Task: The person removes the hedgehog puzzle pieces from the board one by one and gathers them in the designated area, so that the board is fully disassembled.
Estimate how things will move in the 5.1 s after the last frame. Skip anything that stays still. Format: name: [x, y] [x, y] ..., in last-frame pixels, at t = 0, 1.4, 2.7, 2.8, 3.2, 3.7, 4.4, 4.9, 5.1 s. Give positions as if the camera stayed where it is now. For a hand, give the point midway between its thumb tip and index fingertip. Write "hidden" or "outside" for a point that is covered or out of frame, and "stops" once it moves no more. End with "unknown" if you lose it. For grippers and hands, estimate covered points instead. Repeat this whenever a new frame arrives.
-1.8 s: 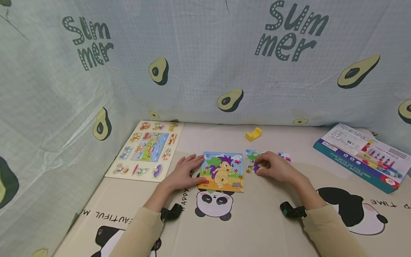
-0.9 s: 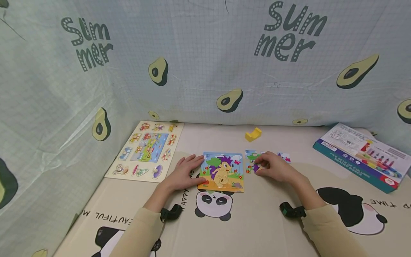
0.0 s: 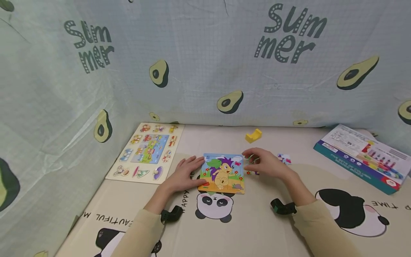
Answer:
tan hedgehog body puzzle piece: [222, 171] [222, 171] [223, 170] [223, 170] [222, 169] [226, 167] [258, 168] [270, 172] [270, 172]
right hand: [241, 162] [218, 169] [217, 164] [217, 163] [216, 161] [222, 157] [254, 157] [266, 161] [267, 162]

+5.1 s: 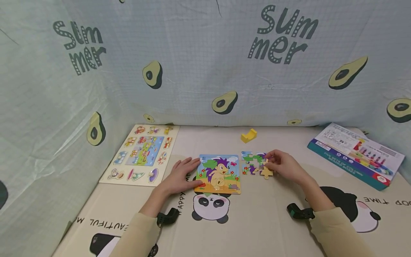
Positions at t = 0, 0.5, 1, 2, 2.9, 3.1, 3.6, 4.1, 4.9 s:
right hand: [262, 161] [262, 164] [262, 169] [264, 171] [264, 168] [263, 167] [243, 164] [227, 166] [224, 172]

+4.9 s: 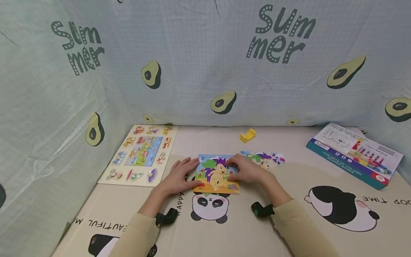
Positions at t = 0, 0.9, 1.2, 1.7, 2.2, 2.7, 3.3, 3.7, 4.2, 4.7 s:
hedgehog snout and flower puzzle piece: [230, 173] [230, 171] [227, 170] [227, 169] [228, 167] [241, 163] [259, 164] [272, 166] [280, 168] [282, 170]
right hand: [223, 172] [223, 171] [223, 169] [223, 168] [226, 165] [237, 159] [255, 161] [266, 162] [275, 165] [276, 167]

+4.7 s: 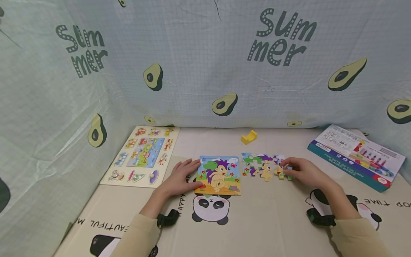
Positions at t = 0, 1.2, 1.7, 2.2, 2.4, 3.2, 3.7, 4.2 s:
right hand: [278, 169] [281, 173] [281, 172] [277, 167] [270, 166] [233, 165] [215, 167] [208, 171]

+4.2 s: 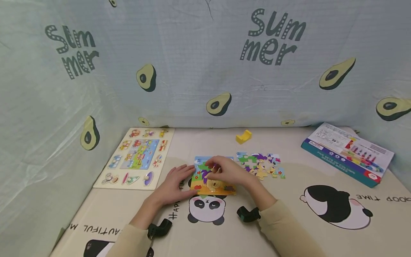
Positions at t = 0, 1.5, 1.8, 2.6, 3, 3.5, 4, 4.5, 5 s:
orange corner puzzle piece with red rock: [198, 188] [198, 188] [198, 187] [199, 186] [202, 179] [216, 174] [234, 175] [237, 179] [240, 178]
right hand: [203, 172] [198, 183] [198, 182] [197, 177] [202, 169] [215, 164] [232, 166] [234, 171] [237, 169]

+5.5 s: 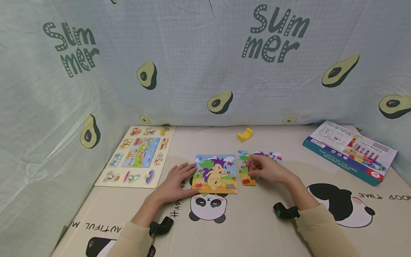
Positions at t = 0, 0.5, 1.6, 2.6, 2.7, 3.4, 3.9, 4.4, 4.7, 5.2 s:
right hand: [245, 170] [243, 176] [241, 179] [223, 172] [220, 172] [212, 179] stops

